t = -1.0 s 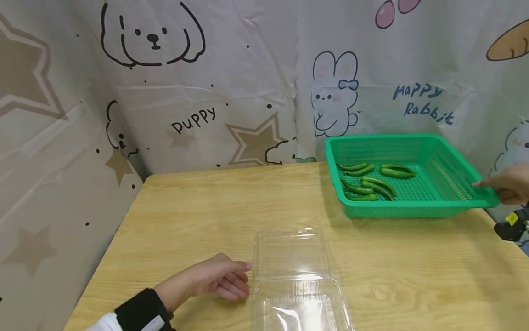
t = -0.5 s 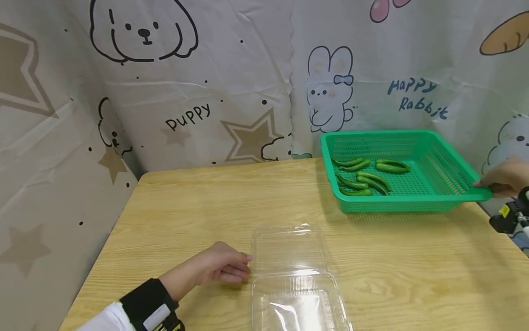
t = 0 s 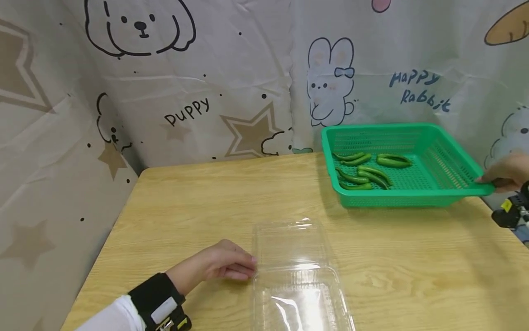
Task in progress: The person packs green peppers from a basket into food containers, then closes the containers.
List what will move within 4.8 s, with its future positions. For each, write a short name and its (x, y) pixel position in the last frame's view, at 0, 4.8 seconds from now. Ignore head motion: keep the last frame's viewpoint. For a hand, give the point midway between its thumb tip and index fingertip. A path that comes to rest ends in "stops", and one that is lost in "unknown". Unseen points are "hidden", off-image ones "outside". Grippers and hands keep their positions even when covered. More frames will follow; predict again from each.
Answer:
green plastic basket: (398, 166) (337, 168)
left hand: (250, 260) (263, 250)
right hand: (467, 184) (402, 188)

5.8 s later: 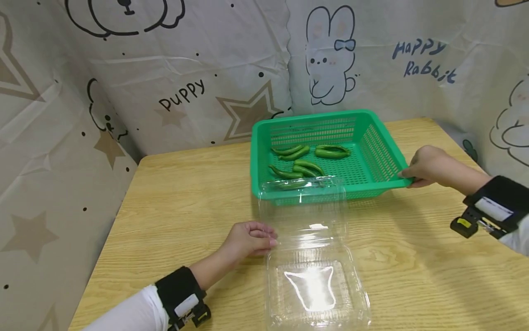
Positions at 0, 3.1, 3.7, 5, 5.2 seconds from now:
green plastic basket: (326, 156) (301, 168) stops
right hand: (393, 179) (379, 176) unknown

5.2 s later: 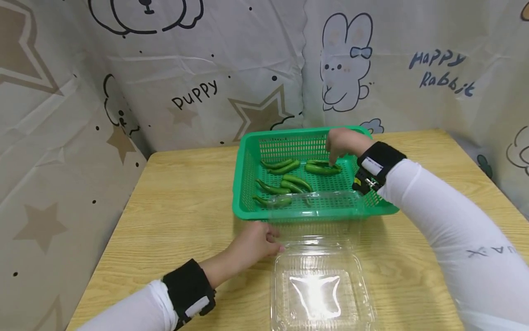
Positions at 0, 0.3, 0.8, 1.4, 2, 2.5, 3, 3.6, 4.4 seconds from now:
pair of green peppers: (322, 167) (322, 167) (321, 167) (320, 169) (322, 172) (322, 174) (325, 165) (334, 150) (344, 163)
right hand: (320, 157) (317, 160) (311, 166) (314, 173) (316, 174) (316, 175) (315, 167) (326, 154) (337, 168)

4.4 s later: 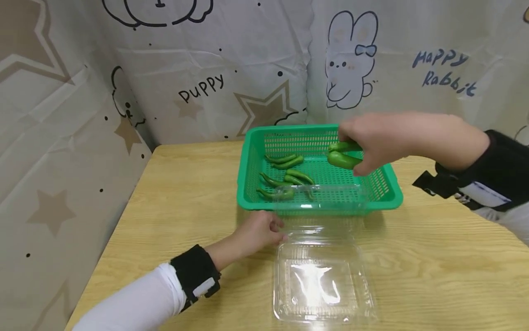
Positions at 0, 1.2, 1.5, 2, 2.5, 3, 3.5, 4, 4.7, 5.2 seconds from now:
pair of green peppers: (349, 156) (320, 277) (314, 282) (311, 281) (308, 281) (309, 278) (309, 274) stops
right hand: (342, 161) (323, 267) (315, 271) (310, 271) (305, 270) (307, 266) (311, 257) (319, 236) (308, 183) (307, 151)

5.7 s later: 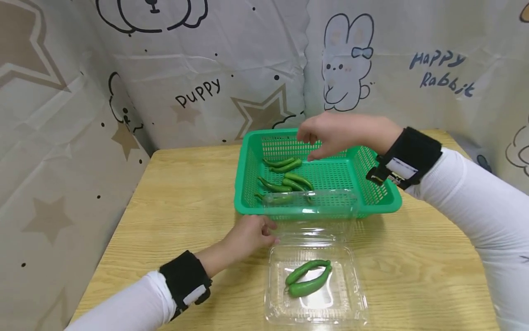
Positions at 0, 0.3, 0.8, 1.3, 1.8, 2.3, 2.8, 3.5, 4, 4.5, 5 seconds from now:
pair of green peppers: (298, 182) (298, 182) (298, 182) (298, 182) (296, 181) (299, 179) (301, 175) (315, 154) (321, 145) (336, 147) (320, 210)
right hand: (298, 151) (296, 152) (291, 168) (289, 176) (289, 183) (295, 181) (296, 177) (306, 158) (311, 148) (325, 152) (315, 209)

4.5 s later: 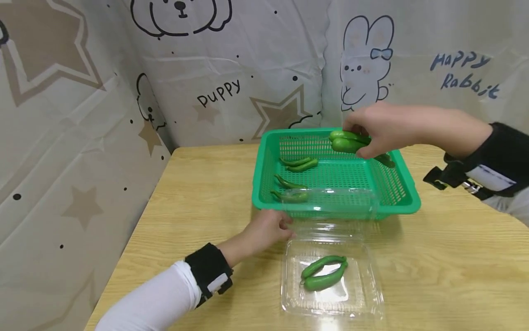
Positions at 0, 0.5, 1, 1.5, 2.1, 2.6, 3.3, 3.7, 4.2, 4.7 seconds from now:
pair of green peppers: (356, 144) (339, 204) (336, 249) (332, 269) (330, 284) (331, 290) stops
right hand: (344, 150) (333, 205) (332, 244) (328, 262) (317, 279) (320, 277) (316, 252) (318, 233) (321, 210) (325, 173)

